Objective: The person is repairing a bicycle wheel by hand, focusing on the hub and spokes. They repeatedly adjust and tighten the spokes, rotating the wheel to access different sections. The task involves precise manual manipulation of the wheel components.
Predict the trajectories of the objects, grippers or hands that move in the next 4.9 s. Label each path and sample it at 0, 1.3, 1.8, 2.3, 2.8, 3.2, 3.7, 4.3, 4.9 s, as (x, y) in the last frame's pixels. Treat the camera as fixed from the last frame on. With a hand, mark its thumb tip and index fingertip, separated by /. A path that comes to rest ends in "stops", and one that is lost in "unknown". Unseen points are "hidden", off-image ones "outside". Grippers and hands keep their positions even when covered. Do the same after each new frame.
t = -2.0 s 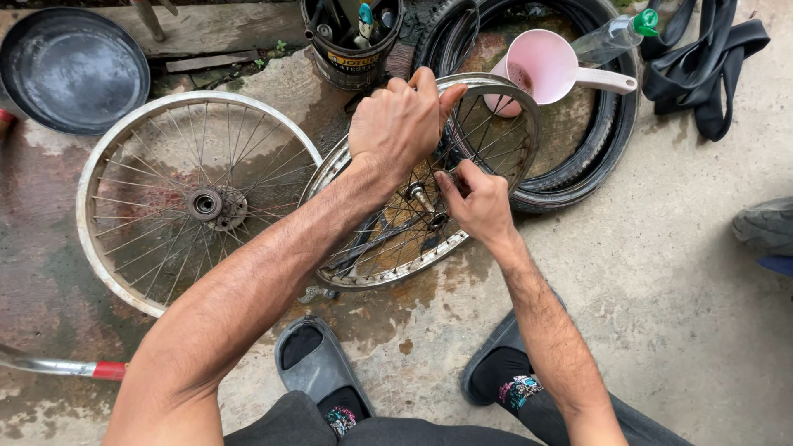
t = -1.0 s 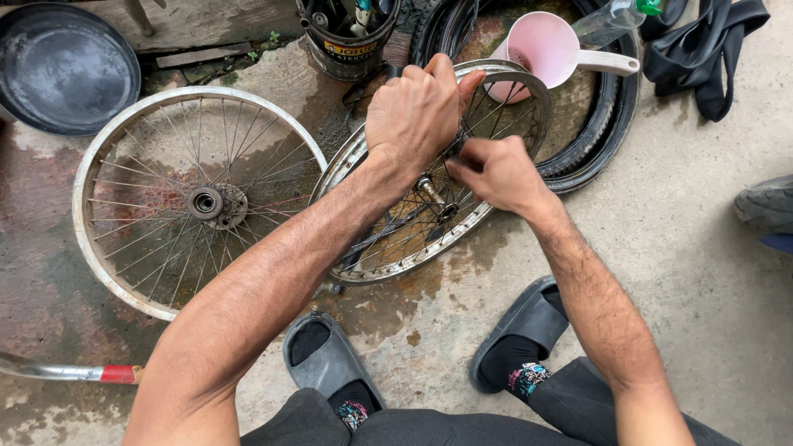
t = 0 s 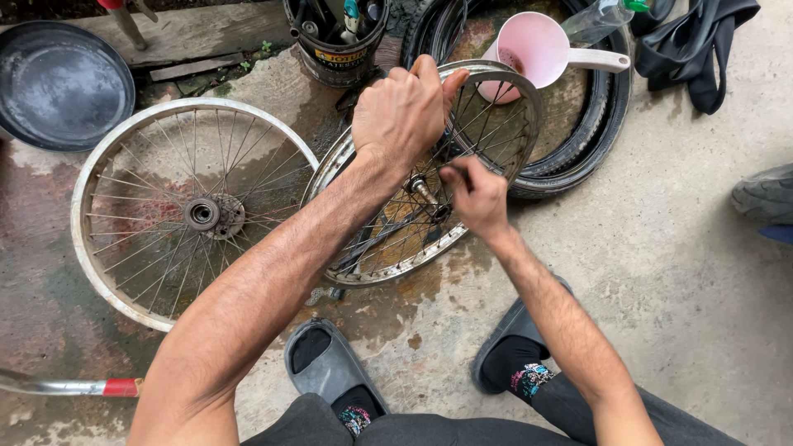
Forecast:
silver spoked bicycle wheel with slim hub: (424, 175) (423, 176) (426, 176) (426, 175) (428, 176) (423, 180) (426, 184) (433, 183) (458, 176)
small dark scouring pad: (449, 167) (444, 164) (450, 181) (453, 162) (456, 168) (451, 158) (459, 127) (459, 124) (477, 119)
left hand: (460, 76)/(413, 86) (456, 72)/(410, 85) (457, 71)/(413, 84) (470, 75)/(422, 85) (470, 76)/(421, 87) (464, 77)/(416, 90) (465, 79)/(417, 91) (451, 86)/(407, 94) (470, 80)/(431, 88)
right hand: (444, 168)/(450, 163) (447, 169)/(440, 173) (448, 176)/(441, 179) (462, 171)/(444, 163) (460, 170)/(449, 158) (449, 163)/(455, 137) (460, 143)/(464, 120) (464, 123)/(446, 112) (477, 122)/(469, 118)

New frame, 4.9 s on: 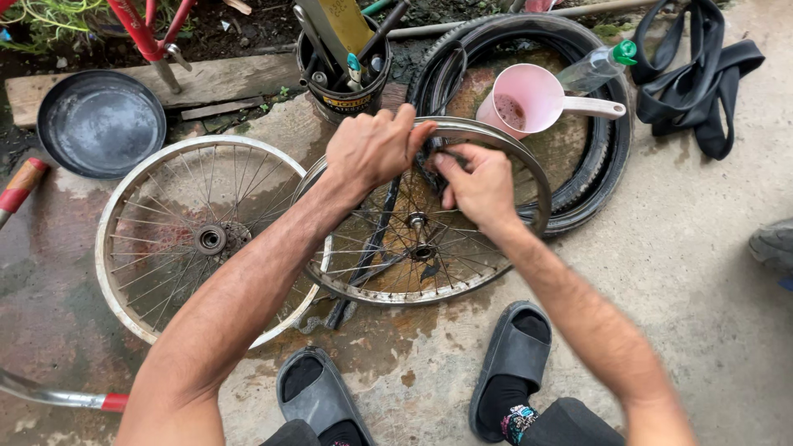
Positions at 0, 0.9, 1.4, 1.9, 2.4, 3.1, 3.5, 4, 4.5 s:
silver spoked bicycle wheel with slim hub: (421, 211) (467, 185) (450, 185) (445, 181) (446, 178) (447, 179) (448, 180) (458, 183) (476, 185)
small dark scouring pad: (439, 157) (503, 127) (489, 140) (464, 153) hidden hidden hidden hidden hidden
left hand: (429, 122)/(397, 127) (483, 185)/(461, 178) (459, 173)/(456, 177) (458, 171)/(455, 178) (458, 168)/(454, 176) (457, 167)/(454, 175) (457, 168)/(454, 176) (464, 170)/(458, 174) (491, 132)/(486, 125)
right hand: (437, 160)/(433, 156) (502, 118)/(496, 126) (490, 141)/(484, 144) (481, 152)/(466, 149) (486, 141)/(471, 133) (475, 151)/(465, 142) (481, 147)/(467, 139) (489, 156)/(474, 151) (501, 120)/(495, 118)

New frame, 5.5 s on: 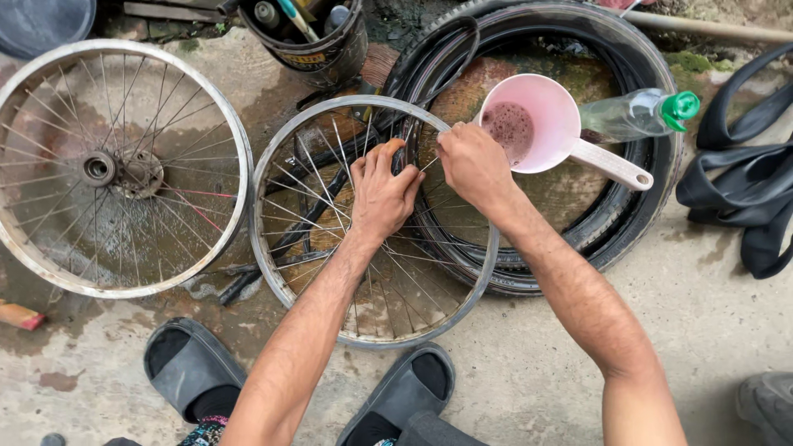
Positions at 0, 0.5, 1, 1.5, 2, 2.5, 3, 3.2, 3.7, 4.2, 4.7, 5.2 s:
small dark scouring pad: hidden hidden hidden hidden (444, 127) (429, 155) (430, 151) (429, 152) (433, 133) (430, 155) (430, 158) (431, 133)
right hand: (440, 146)/(444, 142) (441, 148)/(437, 137) (465, 142)/(461, 143) (434, 136)/(438, 135) (452, 132)/(445, 130) (444, 153)/(432, 150) (447, 152)/(433, 150) (443, 152)/(433, 148) (445, 133)/(431, 135) (442, 149)/(436, 145) (444, 146)/(433, 146) (439, 143)/(437, 139)

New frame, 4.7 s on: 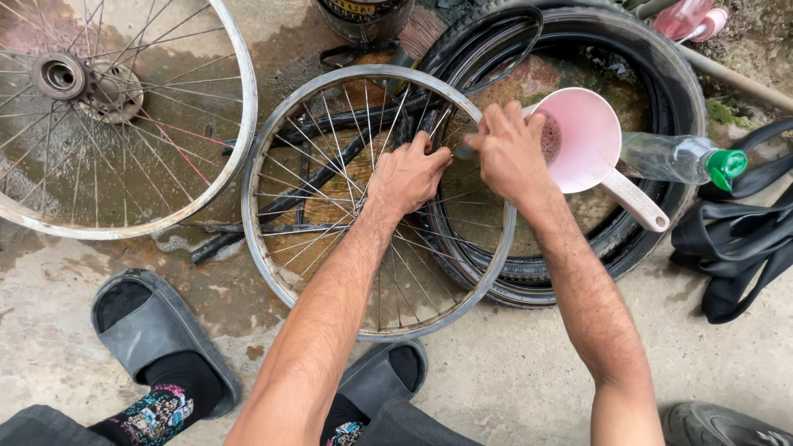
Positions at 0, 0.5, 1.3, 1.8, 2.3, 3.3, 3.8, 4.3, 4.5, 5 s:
small dark scouring pad: (465, 151) (476, 126) (459, 147) (454, 156) (425, 172) hidden hidden hidden hidden hidden
left hand: (445, 164)/(443, 158) (446, 164)/(442, 157) (441, 165)/(441, 157) (440, 146)/(425, 145) (416, 120)/(414, 123) stops
right hand: (484, 142)/(471, 139) (483, 138)/(480, 133) (475, 151)/(471, 143) (467, 157)/(453, 155) (447, 174)/(436, 172) (458, 161)/(450, 161) (451, 176)/(437, 176) (455, 169)/(446, 168) (467, 161)/(456, 161) (454, 174)/(438, 172)

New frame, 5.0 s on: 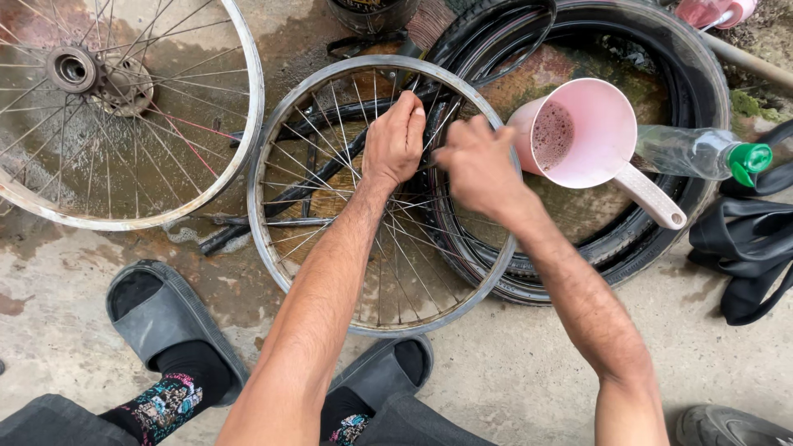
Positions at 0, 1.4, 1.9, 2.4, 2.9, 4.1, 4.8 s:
silver spoked bicycle wheel with slim hub: (383, 196) (409, 206) (413, 219) (409, 232) (377, 307) (249, 224) (243, 242)
small dark scouring pad: hidden hidden hidden (534, 160) (451, 207) (283, 101) (256, 70)
left hand: (417, 109)/(417, 113) (478, 156)/(464, 137) (502, 159)/(494, 156) (499, 166)/(499, 157) (411, 189)/(417, 162) outside/(180, 26) (202, 28)/(177, 35)
right hand: (460, 167)/(444, 166) (536, 149)/(531, 146) (536, 142)/(534, 130) (531, 165)/(536, 148) (451, 222)/(458, 196) (258, 94)/(267, 64) (256, 88)/(250, 49)

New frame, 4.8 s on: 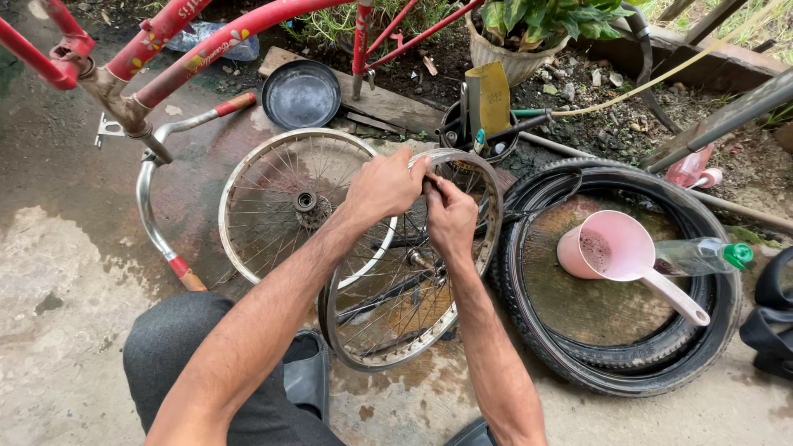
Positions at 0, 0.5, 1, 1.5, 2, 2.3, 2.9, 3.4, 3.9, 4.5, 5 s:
small dark scouring pad: (431, 181) (428, 191) (421, 193) (428, 190) (434, 188) (434, 189) (435, 192) (439, 191) (434, 193) (447, 199) (449, 186)
right hand: (431, 187)/(429, 174) (429, 198)/(428, 179) (423, 196)/(422, 178) (428, 194)/(430, 178) (437, 183)/(424, 181) (437, 183)/(423, 183) (438, 184)/(424, 181) (437, 193)/(428, 186) (431, 203)/(434, 188) (433, 192)/(440, 186) (437, 194)/(440, 195)

